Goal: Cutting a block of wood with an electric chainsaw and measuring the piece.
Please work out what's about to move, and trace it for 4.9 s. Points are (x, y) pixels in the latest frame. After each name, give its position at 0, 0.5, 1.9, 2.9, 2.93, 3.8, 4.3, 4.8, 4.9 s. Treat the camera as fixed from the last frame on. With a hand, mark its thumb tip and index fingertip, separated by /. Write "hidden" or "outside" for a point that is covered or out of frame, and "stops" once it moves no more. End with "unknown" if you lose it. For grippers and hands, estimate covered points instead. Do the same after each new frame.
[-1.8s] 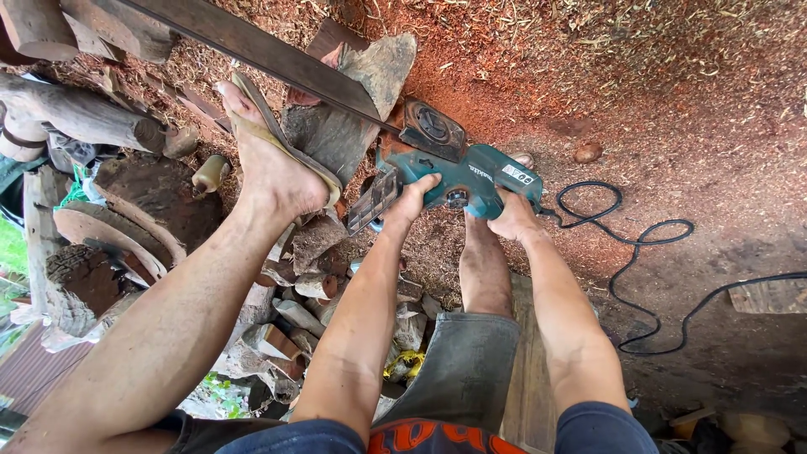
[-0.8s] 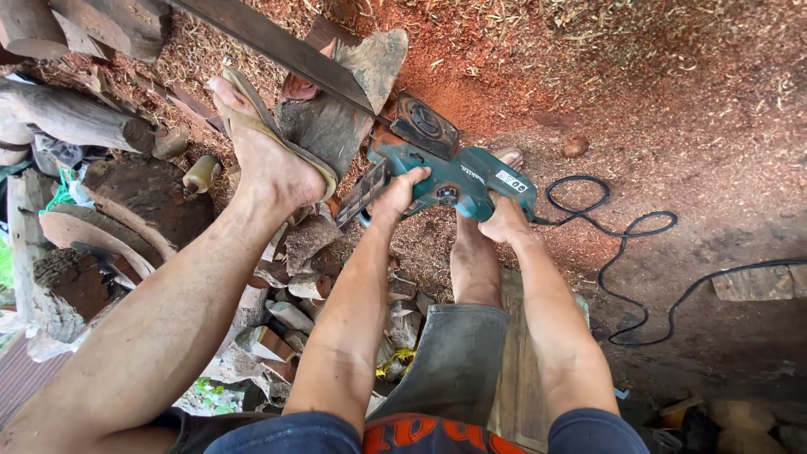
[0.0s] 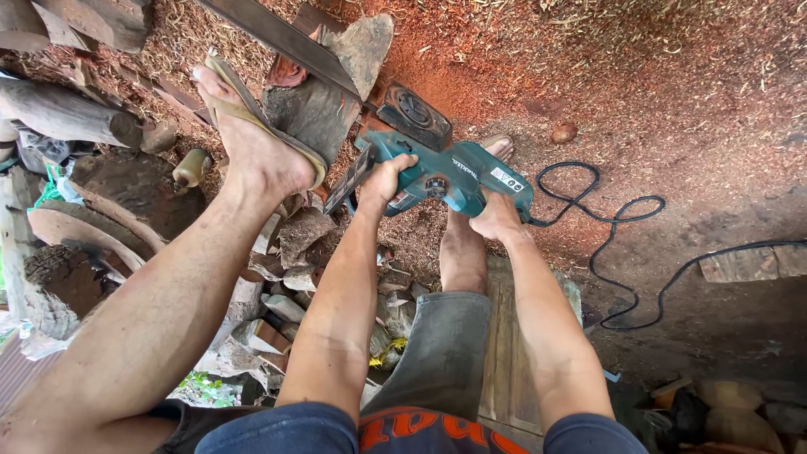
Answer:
teal electric chainsaw: (422, 149) (422, 149) (424, 153) (430, 151) (430, 151) (520, 61) (538, 28) (465, 47) (465, 47)
reddish wood block with grey bark: (311, 111) (311, 111) (311, 111) (311, 111) (311, 111) (311, 111) (311, 111) (229, 141) (219, 138)
small wedge-shaped wood offcut: (362, 50) (362, 50) (362, 50) (362, 50) (362, 50) (362, 50) (362, 50) (320, 69) (347, 58)
left hand: (413, 156)/(410, 175) (415, 156)/(411, 174) (416, 163)/(416, 169) (424, 165)/(424, 177) (424, 164)/(424, 176) (523, 78)/(503, 79) (383, 124)/(334, 70) (365, 157)/(321, 87) (373, 161)/(326, 90)
right hand: (474, 218)/(472, 190) (477, 221)/(477, 195) (480, 211)/(479, 181) (475, 207)/(478, 179) (474, 207)/(477, 181) (548, 147)/(575, 122) (554, 144)/(579, 119) (396, 73)/(399, 28) (409, 67)/(422, 26)

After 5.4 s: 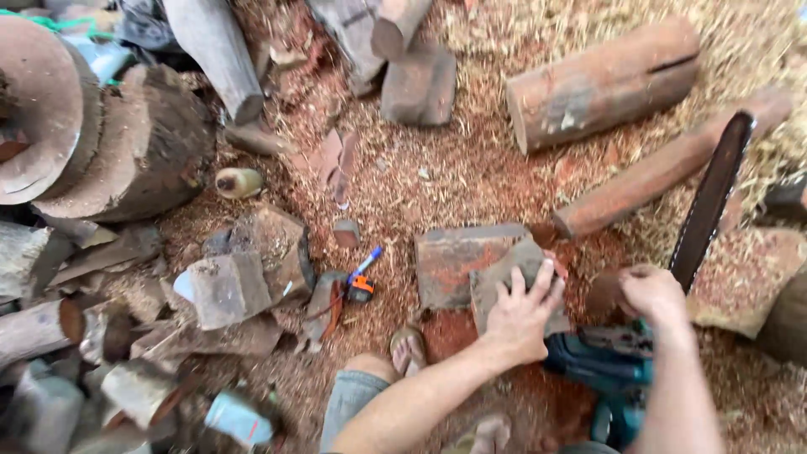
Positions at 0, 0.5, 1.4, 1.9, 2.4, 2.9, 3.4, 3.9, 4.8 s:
reddish wood block with grey bark: (520, 288) (546, 349) (544, 355) (517, 319) (517, 342) (541, 323) (533, 300) (608, 315) (554, 306)
left hand: (541, 341)/(555, 276) (544, 369)/(566, 298) (501, 353)/(488, 306) (441, 270)/(448, 249) (480, 280)/(462, 241) (508, 326)/(496, 247) (485, 260)/(473, 230) (533, 302)/(533, 258) (493, 275)/(513, 261)
right hand: (622, 275)/(628, 271) (749, 189)/outside (585, 345)/(532, 303) (554, 342)/(535, 297) (522, 369)/(535, 309) (542, 331)/(577, 280) (546, 313)/(578, 264) (648, 316)/(610, 272) (586, 326)/(568, 284)

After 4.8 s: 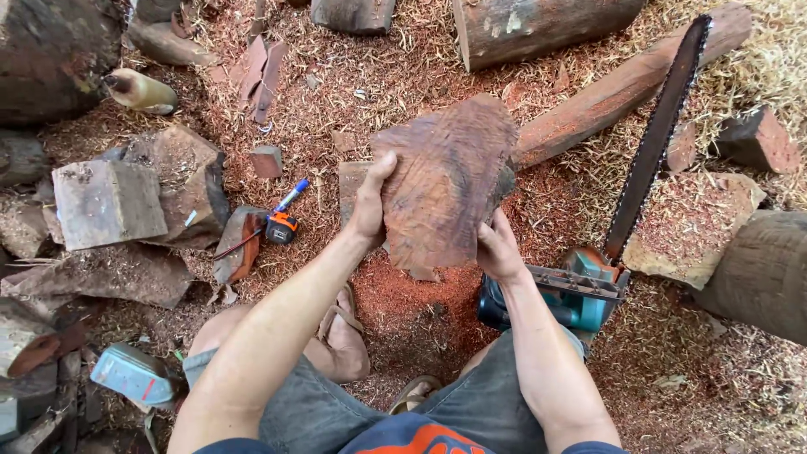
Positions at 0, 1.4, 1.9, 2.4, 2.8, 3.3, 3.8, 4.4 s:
reddish wood block with grey bark: (444, 183) (444, 188) (458, 203) (465, 203) (463, 195) (398, 189) (394, 202) (437, 218)
left hand: (386, 156)/(415, 156) (417, 239)/(401, 188) (434, 243)/(398, 163) (430, 255)/(419, 194) (433, 243)/(403, 173) (366, 218)/(359, 181) (354, 231)/(338, 189) (425, 243)/(394, 198)
right hand: (483, 226)/(472, 192) (515, 243)/(505, 198) (535, 229)/(523, 220) (560, 247)/(530, 227) (516, 247)/(527, 220) (432, 242)/(442, 203) (454, 241)/(446, 226) (496, 241)/(521, 226)

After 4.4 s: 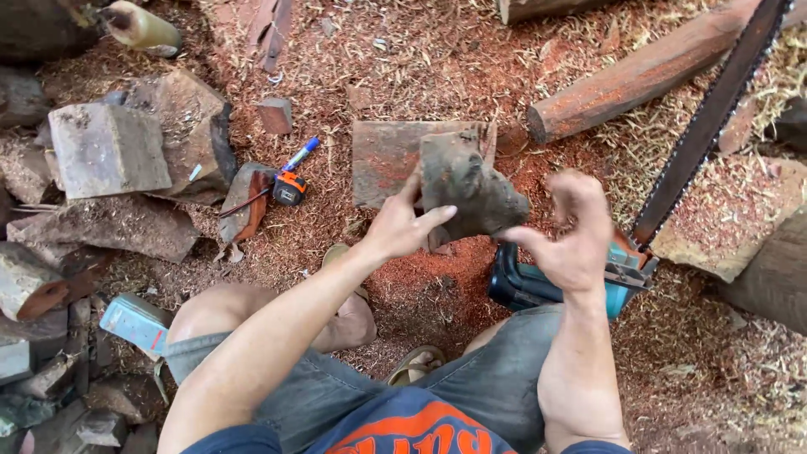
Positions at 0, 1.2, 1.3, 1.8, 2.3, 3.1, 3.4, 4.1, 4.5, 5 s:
reddish wood block with grey bark: (467, 189) (471, 166) (473, 164) (471, 161) (493, 152) (587, 168) (562, 167) (553, 166) (553, 186) (522, 158)
left hand: (452, 216)/(420, 164) (454, 223)/(415, 164) (462, 227)/(419, 167) (462, 225)/(419, 164) (483, 275)/(452, 193) (466, 209)/(465, 159) (484, 225)/(475, 158) (469, 203)/(459, 160) (505, 243)/(458, 139) (437, 159)/(456, 144)
right hand: (529, 219)/(558, 204) (480, 209)/(510, 169) (487, 211)/(513, 166) (483, 211)/(509, 164) (510, 195)/(533, 155) (613, 210)/(591, 148) (586, 194)/(561, 158) (565, 190)/(540, 162) (527, 186)/(508, 158) (551, 198)/(559, 174)

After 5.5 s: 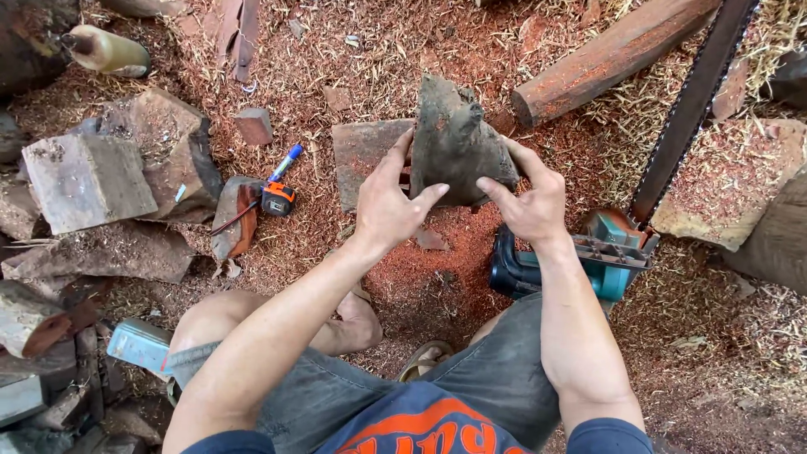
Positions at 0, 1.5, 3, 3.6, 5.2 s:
reddish wood block with grey bark: (456, 145) (387, 159) (457, 172) (467, 177) (465, 132)
orange and black tape measure: (277, 199) (277, 199) (277, 199) (277, 199) (298, 167)
left hand: (445, 194)/(406, 132) (323, 150)/(337, 144) (424, 182)/(402, 145) (442, 189)/(409, 121) (320, 186)/(288, 156)
right hand: (478, 182)/(504, 139) (448, 230)/(452, 175) (498, 197)/(474, 161) (530, 146)/(488, 145) (356, 354)/(363, 352)

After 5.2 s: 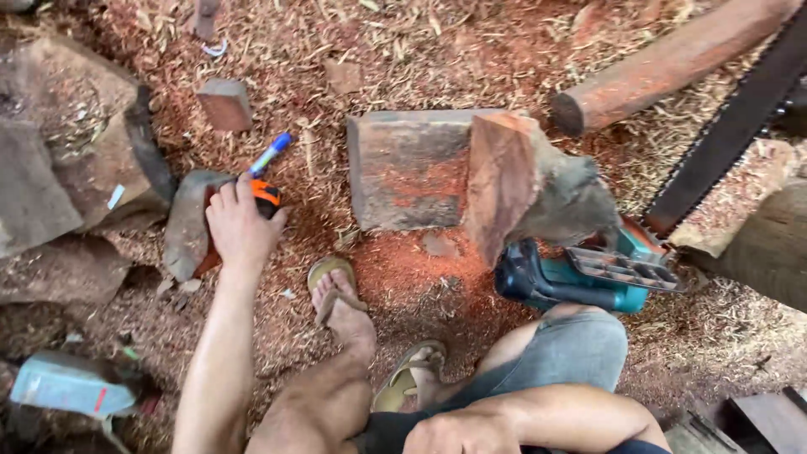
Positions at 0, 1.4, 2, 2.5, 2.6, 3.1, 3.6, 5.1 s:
reddish wood block with grey bark: (536, 187) (536, 187) (528, 221) (523, 214) (527, 216) (531, 218) (514, 228) (493, 202)
orange and black tape measure: (261, 198) (396, 341) (405, 346) (428, 352) (425, 349) (421, 358) (289, 287) (283, 274)
left hand: (287, 214)/(241, 177) (426, 290)/(401, 290) (436, 291)/(412, 291) (438, 289)/(411, 285) (434, 287)/(407, 286) (427, 297)/(398, 299) (297, 255)/(295, 227) (481, 250)/(414, 137)
right hand: outside (567, 272)/(611, 244) (557, 259)/(592, 219) (564, 252)/(589, 214) (561, 252)/(591, 215) (539, 269)/(595, 213) (529, 276)/(570, 199) (530, 248)/(557, 200)

